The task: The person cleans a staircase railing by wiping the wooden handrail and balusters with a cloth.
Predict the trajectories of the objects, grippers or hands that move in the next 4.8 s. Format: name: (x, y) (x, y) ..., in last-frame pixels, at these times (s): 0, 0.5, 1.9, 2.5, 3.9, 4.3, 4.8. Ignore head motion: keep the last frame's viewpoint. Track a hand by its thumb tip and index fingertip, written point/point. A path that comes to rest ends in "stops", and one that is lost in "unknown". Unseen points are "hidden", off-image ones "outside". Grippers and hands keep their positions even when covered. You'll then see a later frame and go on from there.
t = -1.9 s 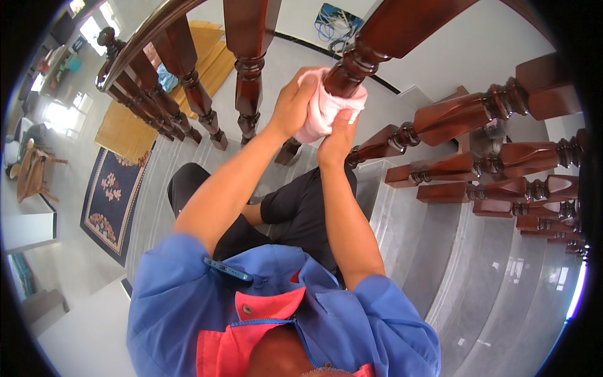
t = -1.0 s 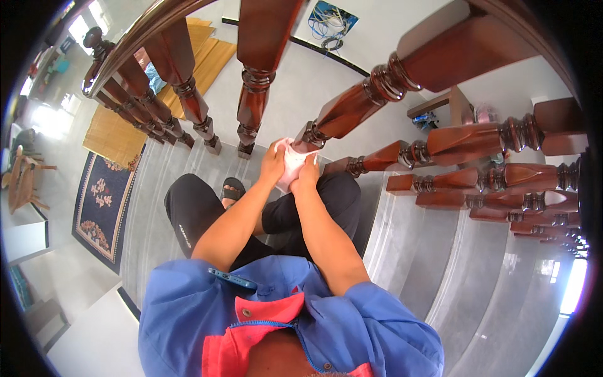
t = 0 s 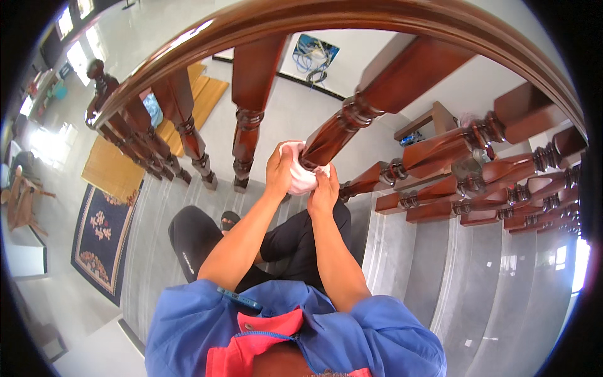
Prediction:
pink cloth: (301, 172) (362, 126) (565, 117) (312, 24) (499, 111) (519, 99) (465, 135)
left hand: (285, 144)/(298, 142) (311, 80)/(329, 63) unknown
right hand: (318, 168)/(320, 154) (402, 119)/(411, 101) unknown

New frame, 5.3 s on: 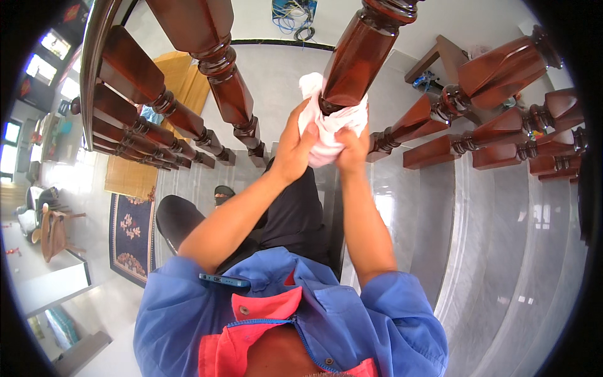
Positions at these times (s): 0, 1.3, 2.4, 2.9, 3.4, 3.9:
pink cloth: (330, 127) (331, 168) (446, 117) (471, 93) hidden (461, 92)
left hand: (314, 117)/(316, 94) (318, 165)/(316, 144) (426, 101)/(427, 78) (460, 80)/(454, 54) unknown
right hand: (343, 127)/(348, 85) (342, 170)/(349, 155) (470, 126)/(470, 105) (502, 113)/(496, 86) unknown

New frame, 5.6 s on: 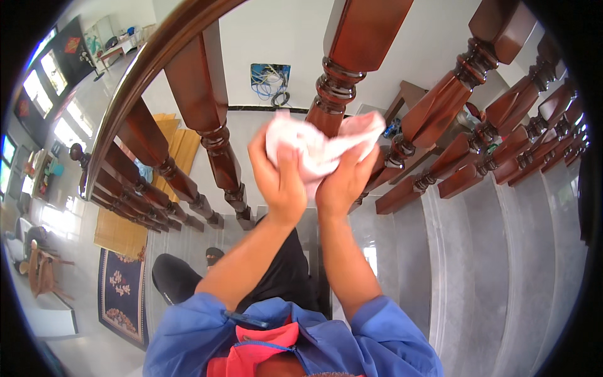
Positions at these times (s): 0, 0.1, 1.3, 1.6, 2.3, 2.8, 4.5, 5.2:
pink cloth: (318, 149) (323, 136) (334, 111) (298, 184) (290, 204) (234, 195) (213, 99) (242, 206)
left hand: (290, 148)/(279, 127) (287, 124)/(267, 103) (299, 62)/(315, 51) (279, 177)/(283, 160) (276, 208)/(276, 198) (211, 187)/(200, 180) (176, 71)/(202, 70) (233, 200)/(236, 192)
right hand: (358, 147)/(356, 131) (371, 128)/(370, 110) (367, 63)/(347, 54) (307, 186)/(319, 163) (298, 215)/(306, 203) (253, 178)/(267, 167) (222, 44)/(227, 40) (237, 206)/(239, 192)

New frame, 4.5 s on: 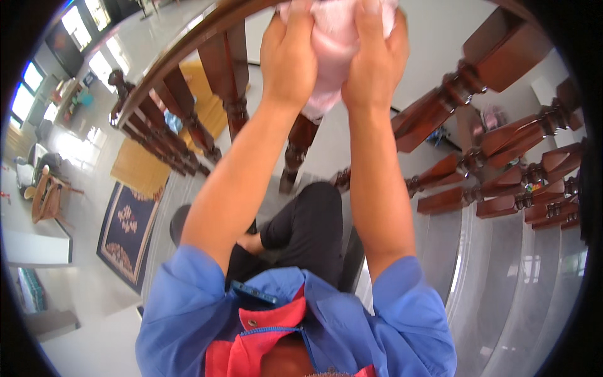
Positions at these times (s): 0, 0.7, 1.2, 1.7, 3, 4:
pink cloth: (333, 47) (289, 168) (295, 173) (243, 156) (268, 169) (238, 99)
left hand: (299, 3)/(323, 15) (280, 159)/(284, 152) (289, 157)/(298, 159) (223, 159)/(226, 153) (254, 156)/(263, 158) (217, 98)/(226, 84)
right hand: (373, 1)/outside (285, 166)/(291, 152) (290, 168)/(293, 161) (258, 154)/(282, 138) (277, 179)/(277, 170) (263, 88)/(266, 71)

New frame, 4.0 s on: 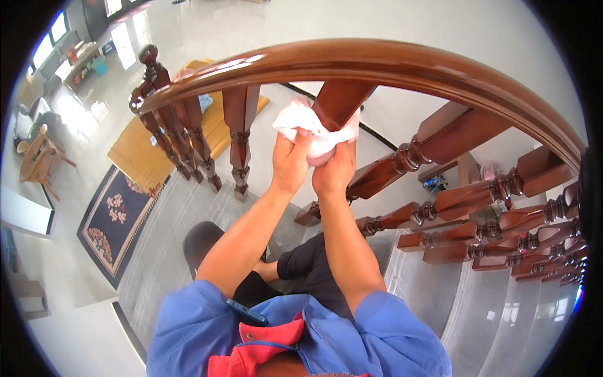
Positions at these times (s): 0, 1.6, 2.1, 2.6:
pink cloth: (316, 132) hidden (545, 116) (290, 62)

